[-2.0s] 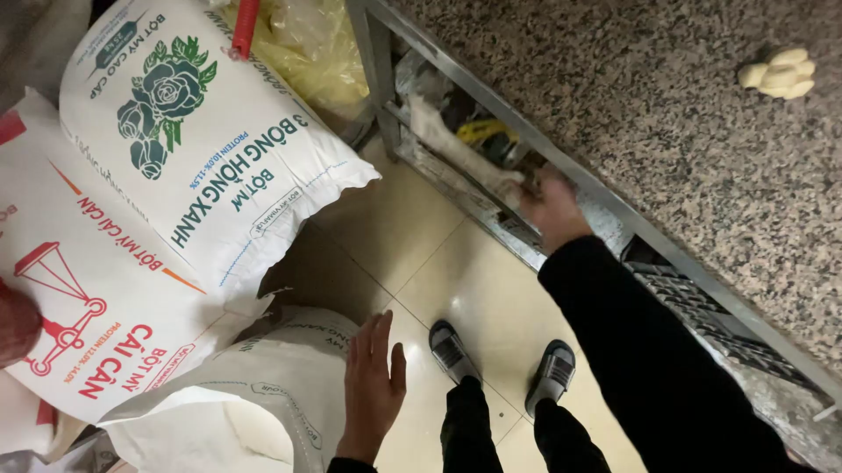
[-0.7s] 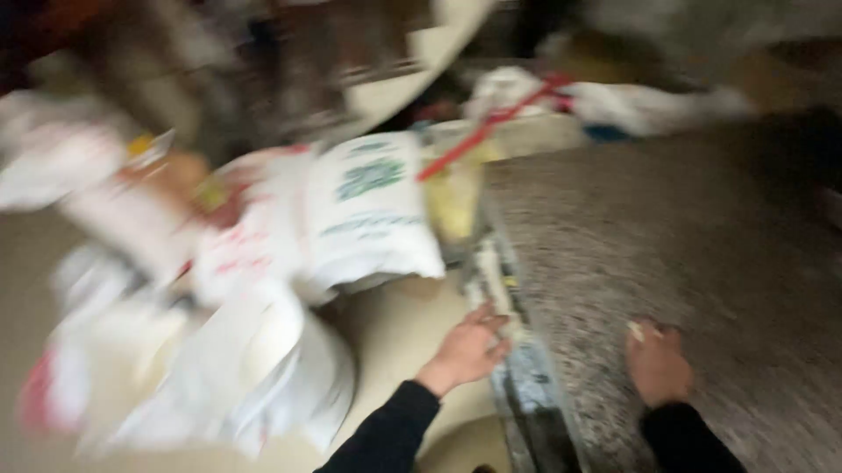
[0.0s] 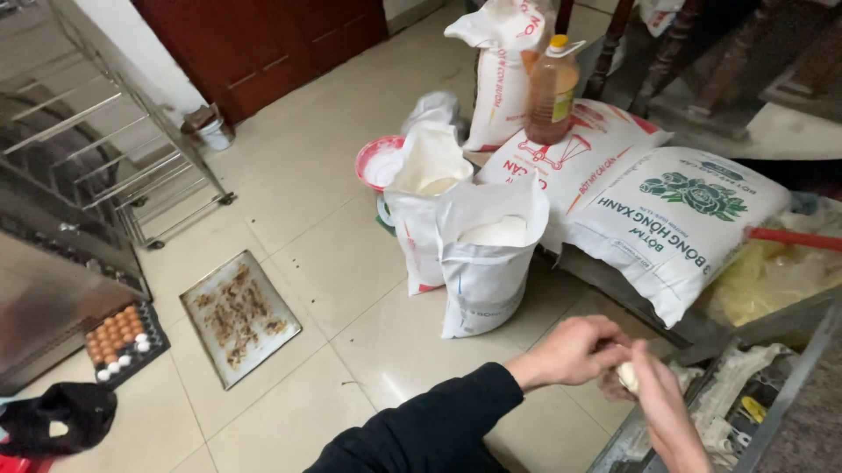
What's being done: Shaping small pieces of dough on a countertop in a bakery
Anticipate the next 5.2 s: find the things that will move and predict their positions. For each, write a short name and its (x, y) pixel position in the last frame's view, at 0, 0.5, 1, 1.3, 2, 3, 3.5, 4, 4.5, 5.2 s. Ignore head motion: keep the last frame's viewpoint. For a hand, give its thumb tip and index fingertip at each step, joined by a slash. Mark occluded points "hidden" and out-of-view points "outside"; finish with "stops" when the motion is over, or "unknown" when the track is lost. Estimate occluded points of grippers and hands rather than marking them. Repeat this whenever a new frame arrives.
large dough lump: (628, 377) outside outside outside outside stops
left hand: (631, 354)/(626, 351) (714, 420)/(709, 426) outside outside outside outside outside outside outside outside
right hand: (637, 342)/(604, 349) (712, 456)/outside outside outside outside outside outside outside outside outside

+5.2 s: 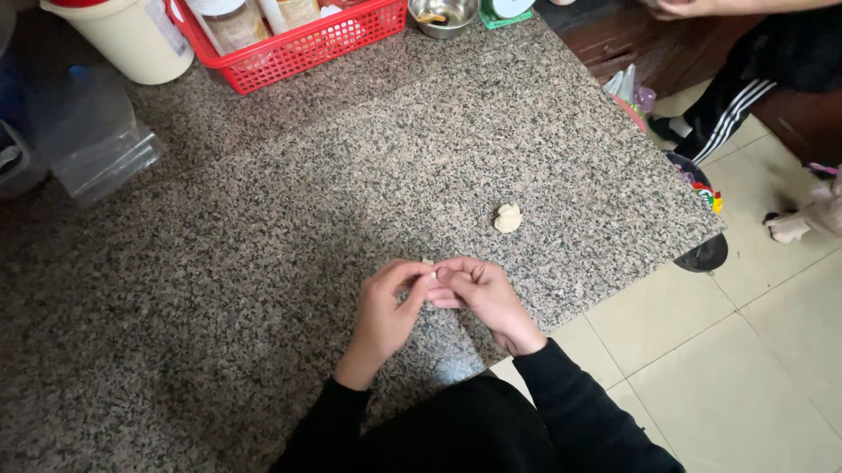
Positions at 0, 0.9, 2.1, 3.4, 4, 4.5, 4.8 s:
tiny dough bit: (434, 273) (434, 282) (434, 276) hidden hidden outside outside
left hand: (428, 278)/(433, 271) (428, 289)/(430, 286) (430, 284)/(427, 279) (396, 295)/(392, 300) outside outside unknown
right hand: (438, 272)/(429, 270) (438, 278)/(430, 273) (439, 272)/(431, 266) (411, 278)/(398, 268) outside outside outside

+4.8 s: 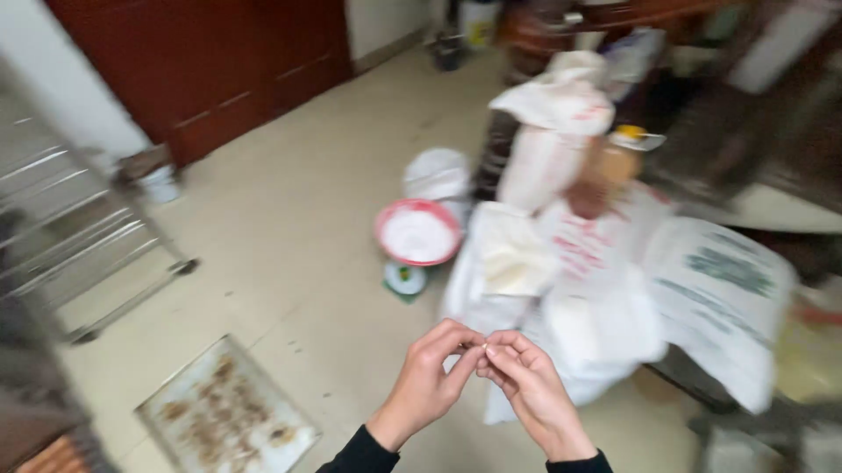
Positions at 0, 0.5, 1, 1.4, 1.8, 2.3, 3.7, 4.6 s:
tiny dough bit: (484, 346) (326, 206) (299, 37) outside outside outside outside (276, 144)
left hand: (482, 349)/(485, 349) (317, 201)/(317, 196) (289, 27)/(291, 25) outside outside outside outside (275, 127)/(274, 127)
right hand: (489, 350)/(488, 348) (336, 212)/(334, 209) (309, 42)/(304, 46) outside outside outside (333, 14)/(337, 13) (277, 154)/(284, 169)

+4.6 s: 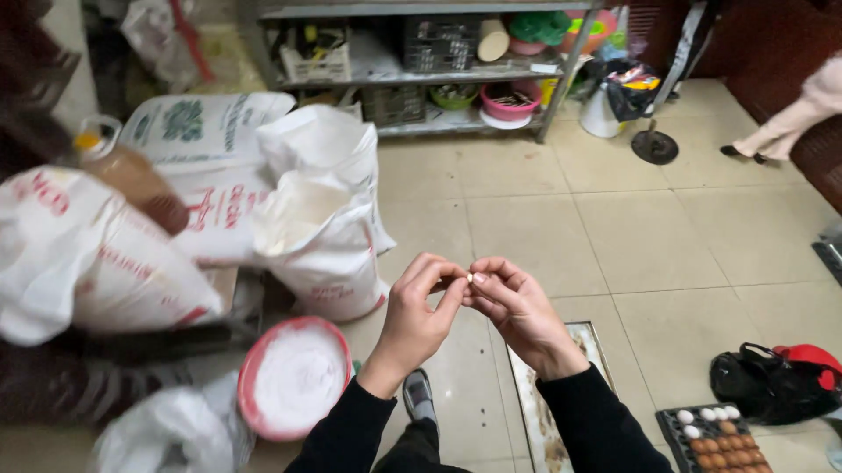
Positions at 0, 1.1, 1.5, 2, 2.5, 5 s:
tiny dough bit: (470, 277) (461, 49) (482, 18) outside outside outside
left hand: (461, 280)/(464, 273) (457, 35)/(462, 35) (481, 5)/(482, 9) outside outside outside
right hand: (473, 276)/(473, 267) (464, 53)/(462, 53) (483, 20)/(480, 22) outside outside unknown

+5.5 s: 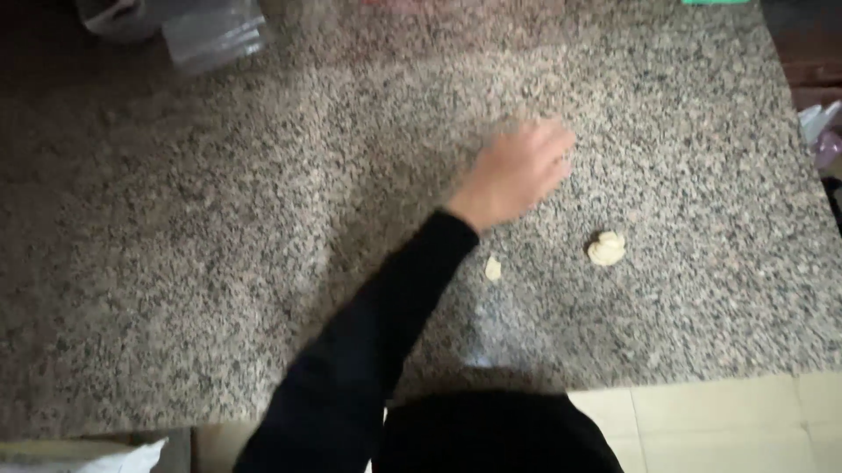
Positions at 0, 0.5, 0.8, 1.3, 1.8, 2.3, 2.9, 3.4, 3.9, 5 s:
small dough piece: (492, 268) (483, 274) (478, 278) (470, 283) (460, 278) (490, 294) (553, 271) hidden hidden hidden
tiny dough bit: hidden hidden hidden hidden hidden hidden hidden (469, 281) (490, 285) hidden
left hand: (567, 158)/(571, 139) (518, 265)/(514, 257) (510, 277)/(506, 261) (479, 291)/(469, 286) (474, 287)/(471, 271) (482, 288)/(488, 281) (463, 235)/(469, 236) (467, 283)/(468, 271) (482, 289)/(490, 286) unknown

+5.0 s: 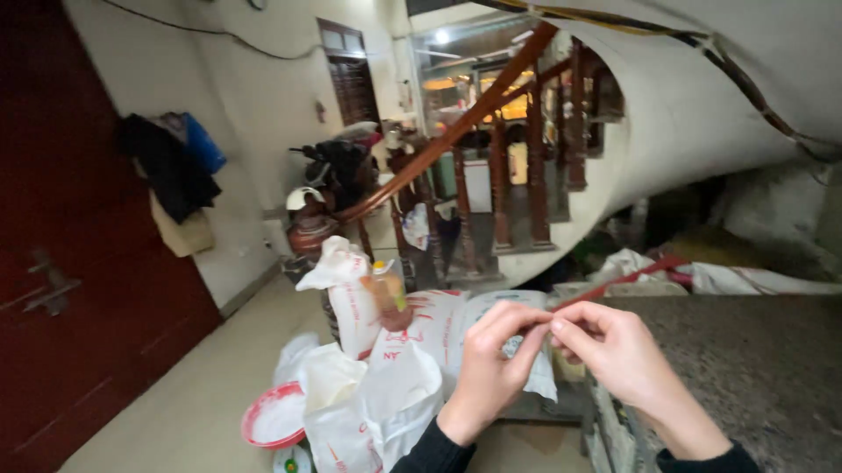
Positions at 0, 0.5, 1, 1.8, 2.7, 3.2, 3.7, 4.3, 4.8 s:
tiny dough bit: (550, 321) (592, 376) outside outside outside outside outside outside outside
left hand: (549, 326)/(552, 324) (583, 378)/(588, 370) outside outside outside outside outside outside outside
right hand: (555, 325)/(551, 337) (596, 374)/(579, 369) outside outside outside outside outside outside outside

